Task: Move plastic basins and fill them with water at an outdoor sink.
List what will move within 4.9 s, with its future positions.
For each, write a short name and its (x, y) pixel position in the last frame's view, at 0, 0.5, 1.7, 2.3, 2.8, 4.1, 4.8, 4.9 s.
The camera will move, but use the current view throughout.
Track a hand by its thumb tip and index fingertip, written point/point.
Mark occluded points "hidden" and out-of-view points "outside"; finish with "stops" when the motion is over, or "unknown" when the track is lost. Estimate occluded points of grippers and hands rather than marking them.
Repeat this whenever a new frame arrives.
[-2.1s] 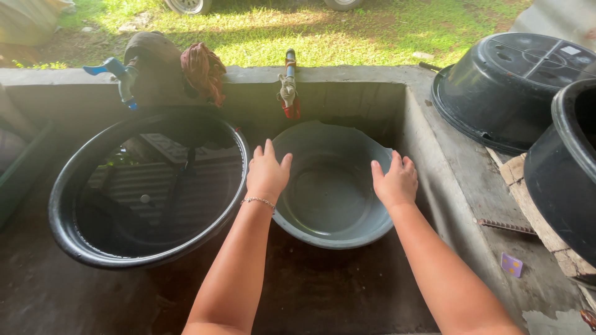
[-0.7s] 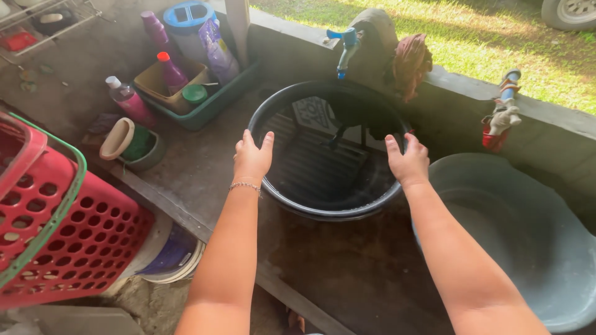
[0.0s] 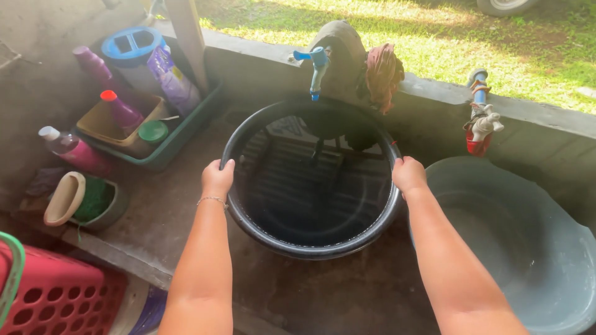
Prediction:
large black plastic basin: (312, 177) (319, 191) (317, 300) outside outside outside hidden hidden
left hand: (232, 160)/(228, 164) (241, 170)/(234, 172) (191, 263)/(188, 262) outside outside unknown
right hand: (398, 160)/(402, 157) (401, 161)/(406, 177) (412, 227)/(412, 228) (334, 248)/(334, 251) (235, 319)/(238, 313) outside unknown

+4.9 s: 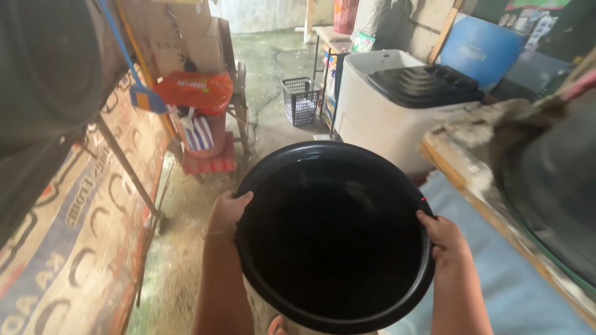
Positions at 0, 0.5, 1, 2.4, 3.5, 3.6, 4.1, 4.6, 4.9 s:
large black plastic basin: (334, 236) (303, 175) (316, 128) (341, 66) (358, 64) (359, 64) (362, 65) stops
left hand: (250, 192)/(241, 199) (244, 136)/(242, 141) (269, 99)/(269, 103) (312, 45)/(310, 51) (339, 37)/(335, 43) (340, 37)/(337, 42) (344, 35)/(340, 41) stops
right hand: (420, 209)/(416, 218) (380, 157)/(388, 166) (375, 113)/(374, 121) (382, 60)/(389, 69) (397, 71)/(399, 78) (398, 74)/(402, 81) (400, 76)/(407, 88) (405, 80)/(412, 91) (402, 75)/(404, 85)

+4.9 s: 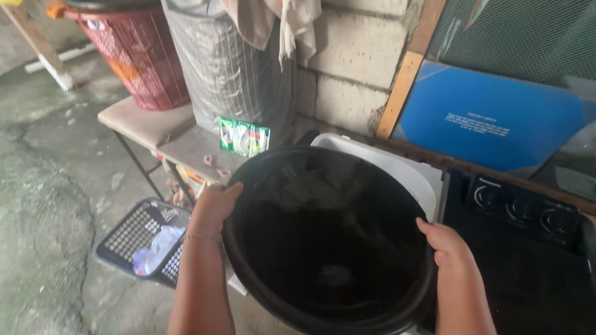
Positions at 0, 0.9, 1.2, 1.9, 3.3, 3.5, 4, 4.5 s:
large black plastic basin: (330, 241) (327, 242) (326, 242) (328, 240) (326, 230) (326, 229) (325, 223) (323, 225)
left hand: (240, 187)/(231, 195) (242, 183)/(231, 193) (245, 180)/(235, 189) (243, 178)/(237, 187) (253, 158)/(244, 167) (255, 155)/(247, 164) (257, 144)/(243, 150) (258, 145)/(244, 153)
right hand: (419, 219)/(419, 225) (417, 219)/(417, 225) (416, 220)/(415, 226) (414, 219)/(409, 227) (409, 222)/(402, 230) (408, 221)/(403, 228) (406, 222)/(401, 231) (403, 226)/(399, 234)

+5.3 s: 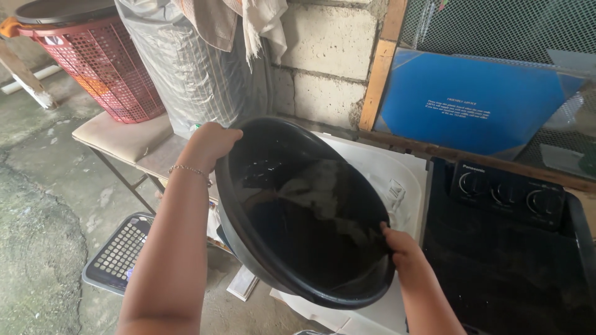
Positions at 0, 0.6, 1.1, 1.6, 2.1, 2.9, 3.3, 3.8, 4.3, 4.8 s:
large black plastic basin: (304, 213) (298, 199) (297, 192) (299, 188) (302, 179) (310, 169) (317, 175) (323, 175) (320, 175) (312, 178)
left hand: (239, 132)/(225, 138) (240, 114)/(225, 120) (249, 103)/(232, 110) (261, 94)/(244, 97) (275, 80)/(262, 80) (314, 65)/(303, 67) (342, 72)/(334, 71) (355, 85)/(353, 84) (347, 86)/(345, 84) (324, 87)/(317, 85)
right hand: (381, 222)/(374, 231) (374, 214)/(365, 223) (375, 216)/(360, 216) (364, 217)/(347, 219) (357, 217)/(341, 220) (351, 213)/(328, 212) (347, 215)/(321, 215) (338, 211)/(313, 216) (337, 213)/(318, 219) (342, 214)/(318, 220)

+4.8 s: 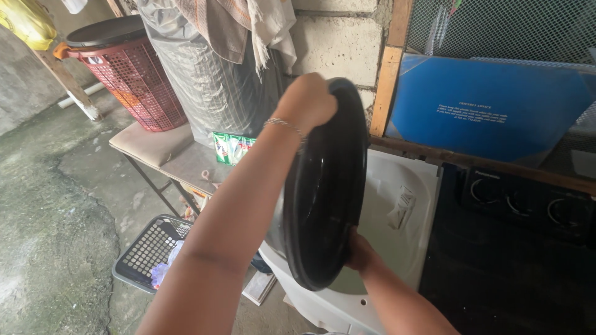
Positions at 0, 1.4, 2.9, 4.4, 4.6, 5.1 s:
large black plastic basin: (319, 185) (331, 207) hidden hidden hidden hidden
left hand: (326, 97)/(320, 95) (253, 153)/(254, 158) outside unknown
right hand: (352, 222)/(328, 227) (441, 222)/(451, 215) unknown

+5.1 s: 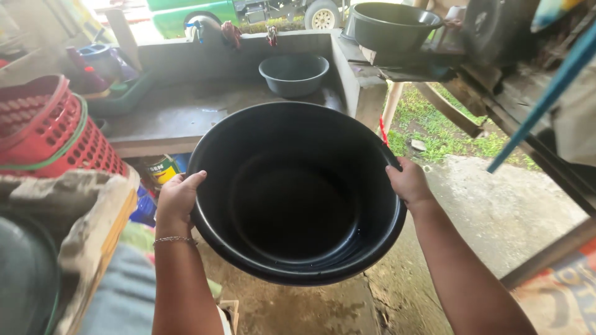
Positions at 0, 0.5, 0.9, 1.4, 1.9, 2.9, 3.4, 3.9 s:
large black plastic basin: (296, 194) (287, 136) (281, 107) (245, 102) (222, 101) (226, 102) (217, 92) (217, 92)
left hand: (202, 171)/(203, 173) (212, 127)/(210, 130) (213, 105)/(211, 108) (184, 102)/(183, 106) (170, 99)/(165, 105) (182, 104)/(174, 99) (196, 67)/(180, 63) (236, 44)/(220, 41)
right hand: (388, 166)/(393, 159) (356, 118)/(358, 114) (336, 89)/(338, 85) (299, 87)/(302, 85) (275, 91)/(280, 88) (273, 99)/(279, 90) (258, 71)/(268, 62) (275, 49)/(287, 37)

